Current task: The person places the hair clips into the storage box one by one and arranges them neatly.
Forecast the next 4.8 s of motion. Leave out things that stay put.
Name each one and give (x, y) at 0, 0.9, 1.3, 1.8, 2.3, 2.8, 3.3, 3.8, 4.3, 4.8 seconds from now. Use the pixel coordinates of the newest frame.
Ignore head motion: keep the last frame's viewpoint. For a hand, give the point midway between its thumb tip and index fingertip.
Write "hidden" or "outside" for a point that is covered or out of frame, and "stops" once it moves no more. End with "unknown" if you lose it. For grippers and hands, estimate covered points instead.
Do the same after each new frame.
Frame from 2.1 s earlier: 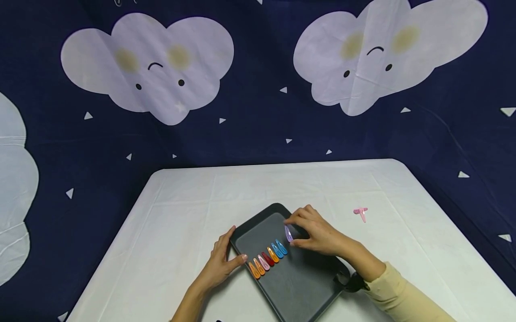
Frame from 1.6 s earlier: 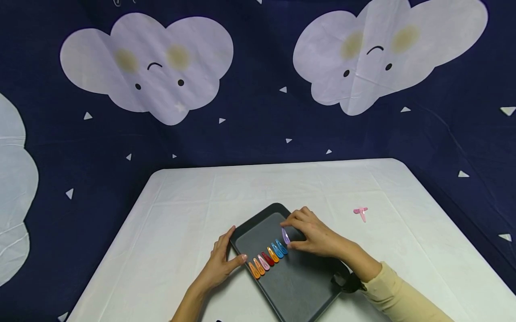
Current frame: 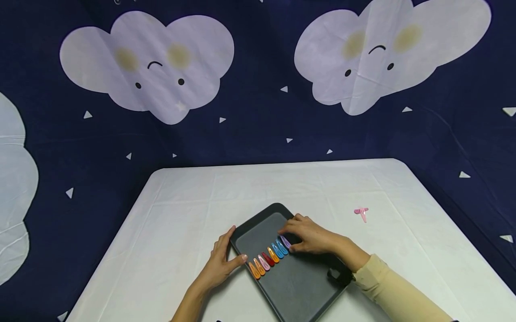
right hand: (285, 242) (284, 244) (285, 245) (284, 244) (284, 243) (286, 238) (291, 233) (297, 229) (304, 226) (311, 222)

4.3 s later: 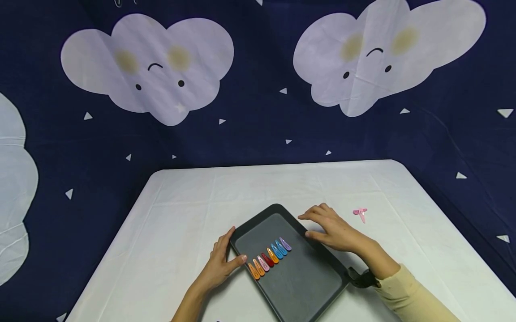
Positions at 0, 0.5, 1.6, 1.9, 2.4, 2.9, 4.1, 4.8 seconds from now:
right hand: (303, 227) (310, 222) (328, 220) (334, 221) (342, 222) (346, 220) (358, 217) (361, 216)

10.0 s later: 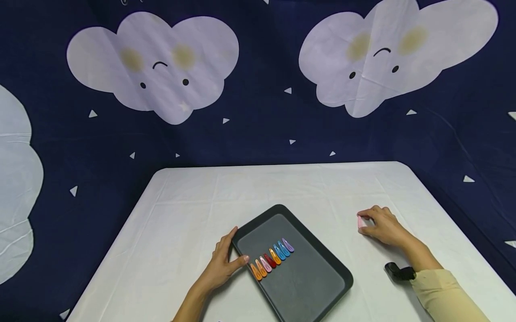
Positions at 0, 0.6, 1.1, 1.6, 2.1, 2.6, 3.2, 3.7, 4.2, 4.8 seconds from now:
light pink hair clip: (360, 224) (356, 221) (353, 219) (348, 218) (342, 218) (336, 218) (332, 219) (328, 220) (325, 221) (321, 222)
right hand: (361, 222) (359, 220) (354, 219) (348, 219) (343, 219) (337, 219) (332, 219) (328, 220) (325, 222) (322, 223)

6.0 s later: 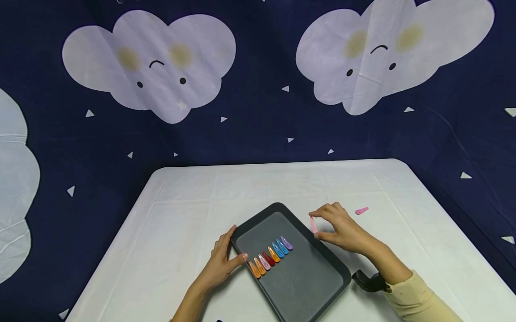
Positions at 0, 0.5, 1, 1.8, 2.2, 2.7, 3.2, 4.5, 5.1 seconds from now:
light pink hair clip: (313, 225) (312, 226) (308, 225) (303, 226) (301, 227) (299, 226) (298, 226) (292, 231) (291, 233)
right hand: (313, 227) (312, 227) (307, 226) (302, 226) (301, 227) (298, 226) (297, 226) (291, 230) (289, 234)

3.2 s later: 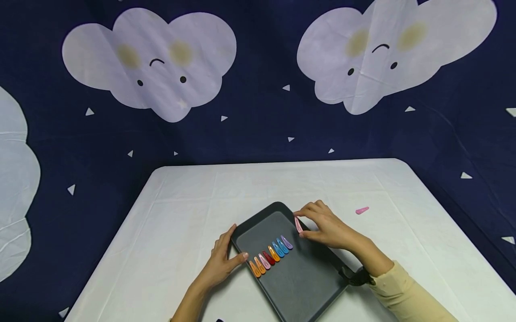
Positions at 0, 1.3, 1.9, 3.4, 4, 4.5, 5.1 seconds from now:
light pink hair clip: (298, 225) (292, 230) (291, 233) (290, 239) stops
right hand: (297, 225) (291, 229) (289, 233) (289, 239) (289, 239) (291, 234) (294, 230)

